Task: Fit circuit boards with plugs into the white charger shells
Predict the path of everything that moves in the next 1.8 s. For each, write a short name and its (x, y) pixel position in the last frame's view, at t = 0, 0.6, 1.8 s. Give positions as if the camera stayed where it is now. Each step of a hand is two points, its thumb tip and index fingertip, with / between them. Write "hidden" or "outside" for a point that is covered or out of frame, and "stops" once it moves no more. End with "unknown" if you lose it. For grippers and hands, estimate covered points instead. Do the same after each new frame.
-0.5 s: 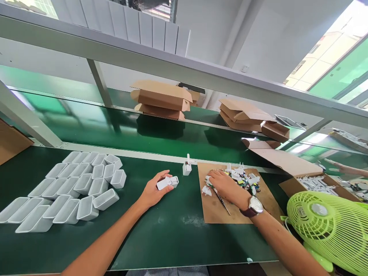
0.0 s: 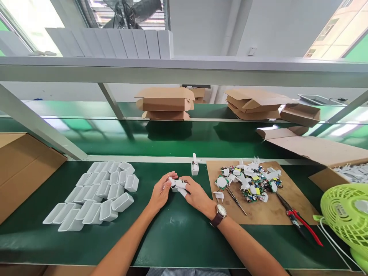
left hand: (144, 177)/(148, 170) (152, 190)/(145, 170) (154, 190)/(144, 169)

